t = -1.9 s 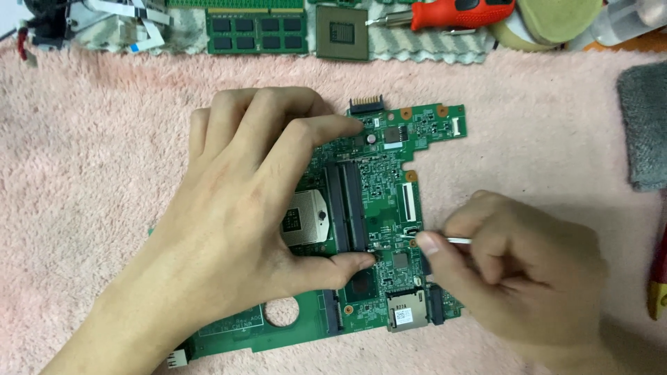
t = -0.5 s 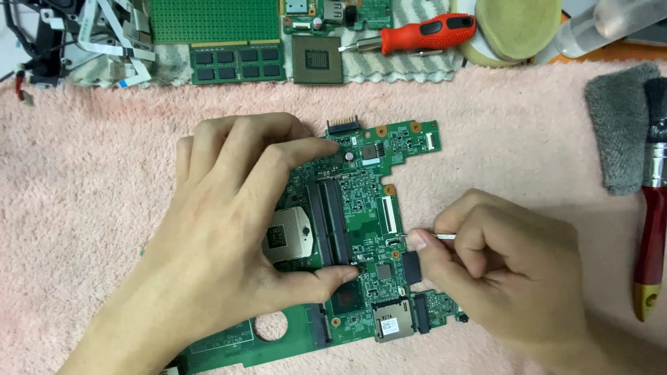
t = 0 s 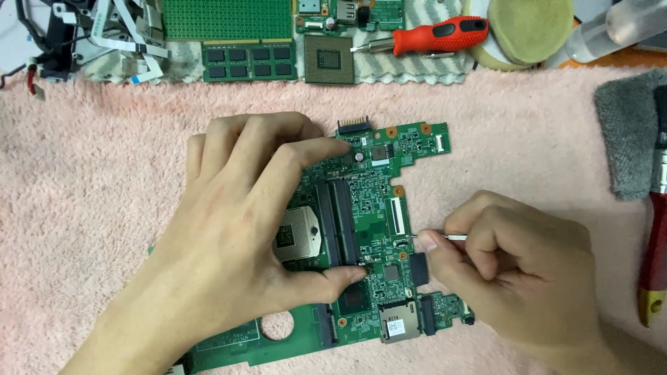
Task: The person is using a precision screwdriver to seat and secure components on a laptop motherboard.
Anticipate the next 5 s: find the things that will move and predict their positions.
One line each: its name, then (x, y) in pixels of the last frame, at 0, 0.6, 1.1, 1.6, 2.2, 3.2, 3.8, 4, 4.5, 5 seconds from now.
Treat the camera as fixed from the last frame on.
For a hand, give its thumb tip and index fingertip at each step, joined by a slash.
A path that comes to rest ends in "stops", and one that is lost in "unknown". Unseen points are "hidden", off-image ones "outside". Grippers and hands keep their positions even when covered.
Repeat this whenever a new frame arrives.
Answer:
thin silver precision screwdriver: (457, 237) (449, 239) (443, 242) (439, 242) (444, 240) (439, 242) (439, 244) (444, 242) (471, 230) (497, 218)
left hand: (367, 279)/(339, 146) (368, 279)/(340, 146) (367, 281)/(338, 147) (368, 281)/(337, 146) (368, 279)/(337, 139) (365, 280)/(338, 135) (365, 281)/(340, 137) (364, 285)/(340, 142) (370, 297)/(343, 151) (364, 287)/(338, 154)
right hand: (422, 235)/(496, 279) (418, 237)/(491, 280) (414, 240)/(483, 282) (410, 241)/(480, 281) (414, 240)/(482, 283) (411, 239)/(478, 281) (410, 242)/(484, 287) (417, 242)/(490, 286) (409, 249)/(481, 280) (443, 233)/(492, 206)

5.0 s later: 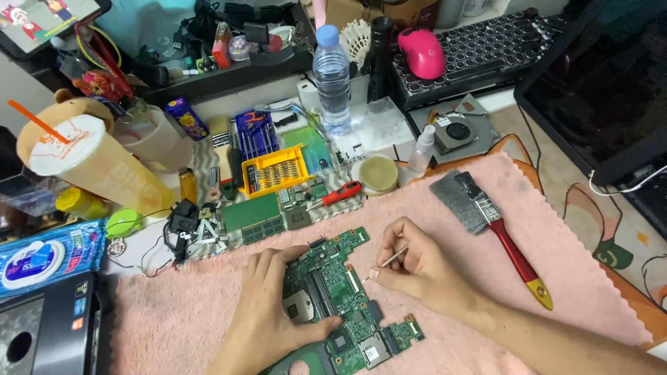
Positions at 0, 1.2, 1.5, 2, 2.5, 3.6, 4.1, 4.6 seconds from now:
thin silver precision screwdriver: (392, 258) (383, 267) (374, 279) (377, 281) (376, 284) (381, 288) (371, 295) (372, 295)
left hand: (340, 320)/(306, 252) (339, 317)/(303, 245) (340, 318)/(303, 244) (337, 309)/(305, 243) (339, 312)/(304, 243) (339, 314)/(303, 242) (338, 309)/(302, 242) (336, 306)/(302, 242)
right hand: (371, 276)/(385, 253) (367, 288)/(368, 277) (370, 293)/(374, 289) (373, 294)/(374, 288) (371, 290)/(373, 292) (374, 299)/(382, 295) (366, 301)/(373, 301) (365, 307)/(372, 299)

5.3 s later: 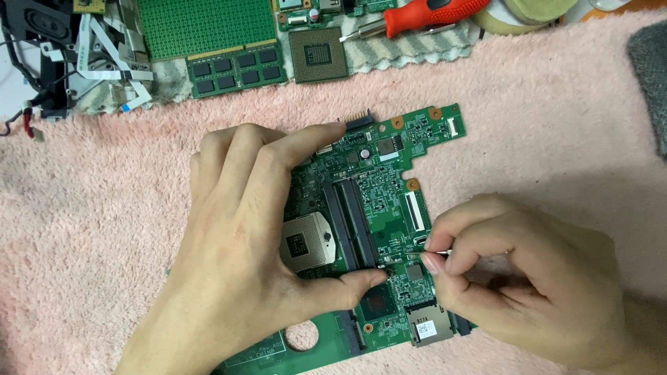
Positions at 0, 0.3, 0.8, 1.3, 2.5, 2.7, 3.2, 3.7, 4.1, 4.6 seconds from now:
right hand: (428, 263)/(452, 265) (430, 263)/(454, 264) (427, 262)/(452, 264) (427, 257)/(453, 262) (429, 259)/(466, 274) (419, 263)/(458, 277) (411, 255)/(448, 276) (416, 261)/(451, 274) (412, 261)/(448, 280) (416, 255)/(457, 276)

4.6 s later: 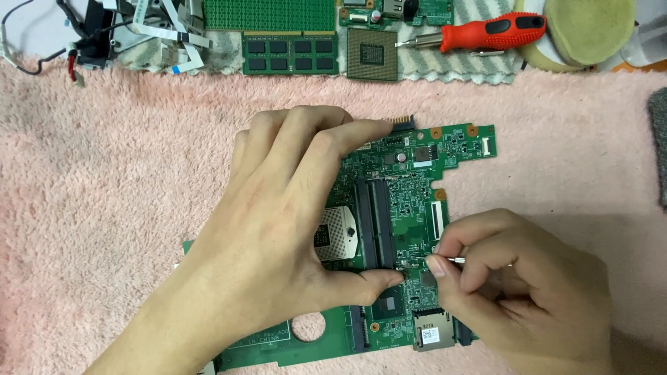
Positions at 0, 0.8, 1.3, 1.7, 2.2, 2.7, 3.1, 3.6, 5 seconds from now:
thin silver precision screwdriver: (460, 260) (461, 259) (457, 260) (461, 260) (464, 259) (518, 257) (497, 220) (465, 225) (466, 221)
right hand: (430, 264)/(472, 288) (429, 261)/(469, 288) (429, 262)/(467, 289) (431, 262)/(473, 292) (433, 261)/(475, 294) (457, 262)/(536, 221) (452, 245)/(473, 213) (426, 250)/(449, 223) (433, 242)/(449, 208)

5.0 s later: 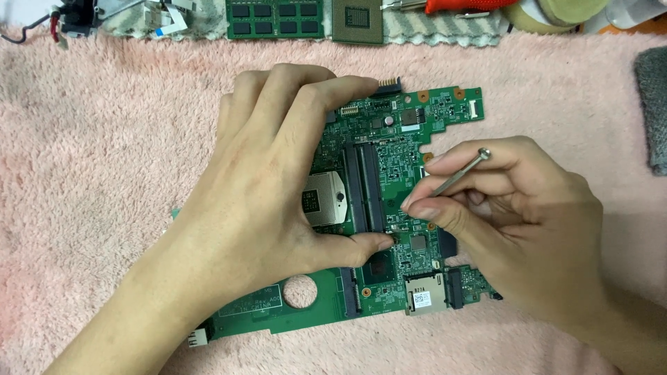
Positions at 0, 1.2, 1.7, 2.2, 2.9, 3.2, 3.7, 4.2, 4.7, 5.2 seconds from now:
thin silver precision screwdriver: (453, 179) (471, 203) (462, 216) (431, 224) (473, 224) (470, 225) (457, 214) (457, 161) (429, 193) (412, 195)
left hand: (395, 249)/(370, 85) (392, 254)/(374, 83) (397, 254)/(373, 82) (396, 251)/(376, 83) (392, 253)/(372, 83) (393, 254)/(372, 83) (391, 257)/(375, 85) (386, 264)/(372, 87) (384, 257)/(418, 112) (368, 235)/(416, 156)
right hand: (421, 202)/(436, 168) (424, 227)/(441, 208) (413, 233)/(434, 214) (411, 242)/(430, 231) (420, 233)/(433, 224) (414, 235)/(428, 221) (428, 230)/(445, 192) (419, 200)/(418, 169) (410, 218)/(406, 180) (396, 219)/(398, 206)

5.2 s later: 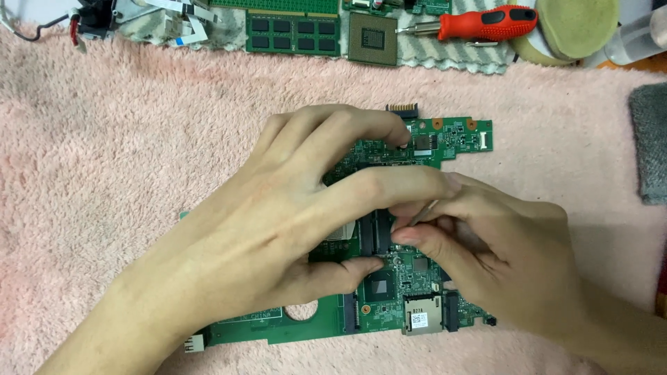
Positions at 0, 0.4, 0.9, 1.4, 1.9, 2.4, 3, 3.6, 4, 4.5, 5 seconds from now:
thin silver precision screwdriver: (421, 216) (413, 203) (412, 198) (425, 199) (436, 213) (444, 201) (427, 200) (425, 200) (428, 199) (434, 199) (428, 203)
left hand: (379, 254)/(434, 183) (381, 274)/(412, 184) (380, 276)/(404, 184) (389, 262)/(432, 167) (377, 283)/(417, 130) (381, 277)/(398, 116) (381, 268)/(429, 142) (377, 264)/(436, 166) (377, 263)/(436, 168) (378, 260)/(450, 166) (368, 251)/(450, 174)
right hand: (404, 237)/(407, 225) (398, 229)/(403, 219) (394, 225)/(404, 217) (406, 231)/(408, 207) (403, 236)/(407, 221) (411, 230)/(414, 210) (399, 228)/(402, 218) (400, 227)/(403, 225) stops

